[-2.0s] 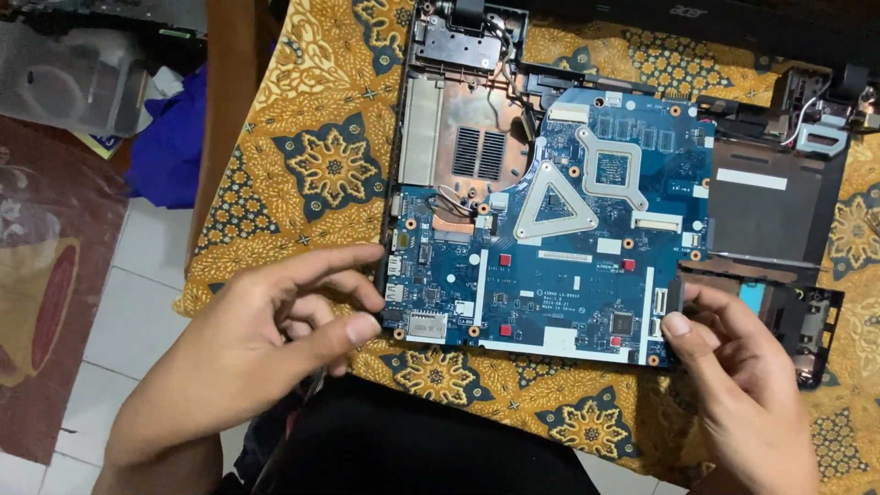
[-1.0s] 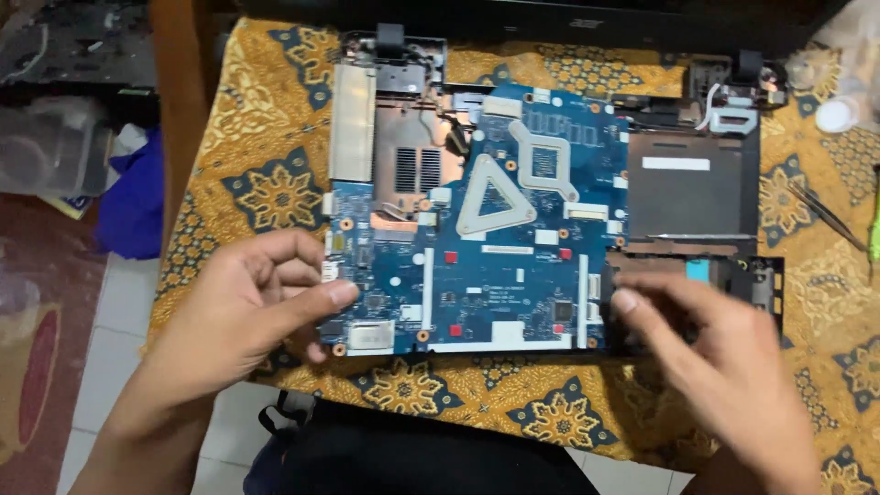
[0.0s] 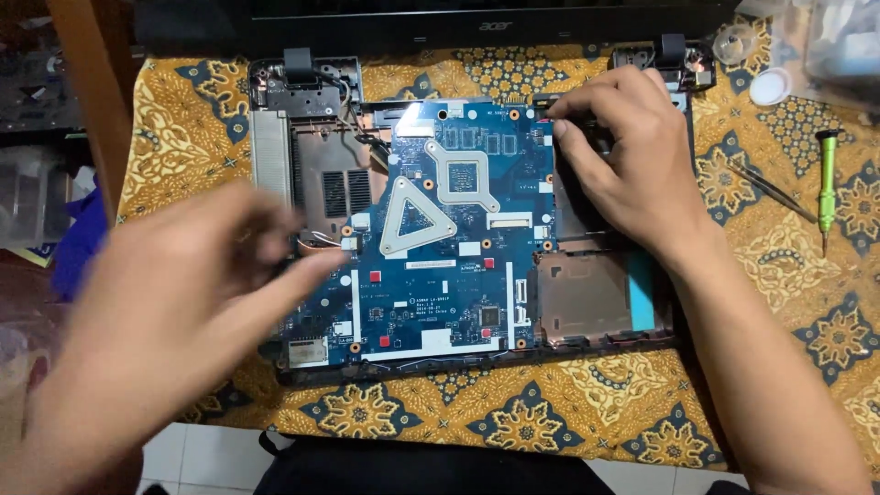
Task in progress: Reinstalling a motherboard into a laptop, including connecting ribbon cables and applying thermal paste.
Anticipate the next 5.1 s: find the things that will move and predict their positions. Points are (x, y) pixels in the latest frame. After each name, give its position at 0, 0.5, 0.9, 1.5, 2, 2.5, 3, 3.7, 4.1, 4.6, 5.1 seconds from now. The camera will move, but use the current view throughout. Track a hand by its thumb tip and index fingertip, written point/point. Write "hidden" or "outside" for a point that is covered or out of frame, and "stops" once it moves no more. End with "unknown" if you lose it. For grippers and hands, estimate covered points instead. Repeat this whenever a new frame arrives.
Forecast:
left hand: (337, 263)/(280, 253) (420, 235)/(377, 180) (442, 212)/(386, 164) (461, 219)/(405, 164) (430, 216)/(402, 164) (370, 395)/(430, 218) (373, 393)/(427, 225) (374, 400)/(420, 219) (366, 391)/(414, 225) (395, 403)/(407, 211) (388, 311)/(339, 162)
right hand: (561, 121)/(559, 114) (560, 116)/(558, 112) (558, 119)/(554, 110) (532, 194)/(524, 131) (582, 145)/(572, 112) (572, 152)/(563, 136) (562, 183)/(559, 163) (576, 173)/(568, 125) (558, 130)/(545, 111) (574, 196)/(573, 159) (494, 350)/(509, 253)

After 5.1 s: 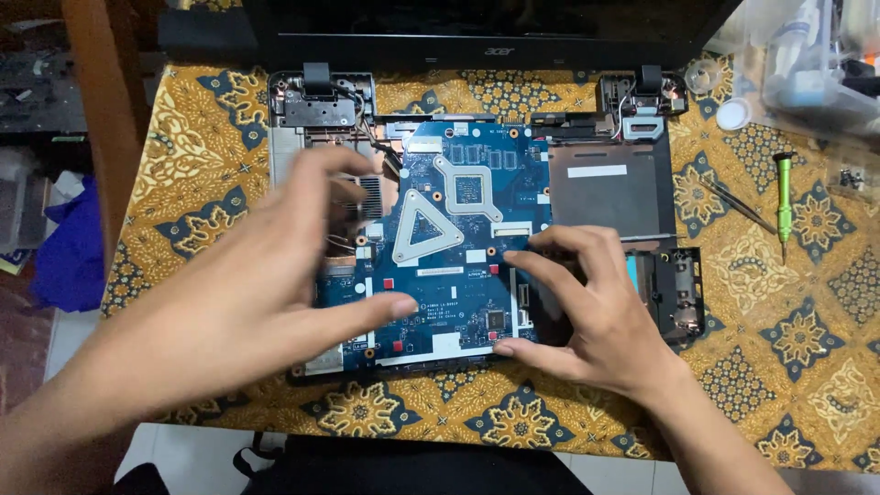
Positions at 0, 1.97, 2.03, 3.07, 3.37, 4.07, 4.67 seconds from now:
blue laptop motherboard: (430, 256) (732, 233) (741, 238) (666, 247) (652, 251) (640, 232) (640, 232)
left hand: (409, 304)/(360, 167) (627, 119)/(744, 60) (570, 101)/(639, 71) (532, 138)/(547, 125) (532, 141)/(541, 131) (544, 136)/(537, 131) (551, 139)/(534, 132)
right hand: (497, 347)/(511, 256) (726, 317)/(736, 328) (734, 307)/(714, 390) (706, 308)/(713, 362) (686, 330)/(672, 373) (603, 167)/(611, 135) (566, 130)/(572, 114)

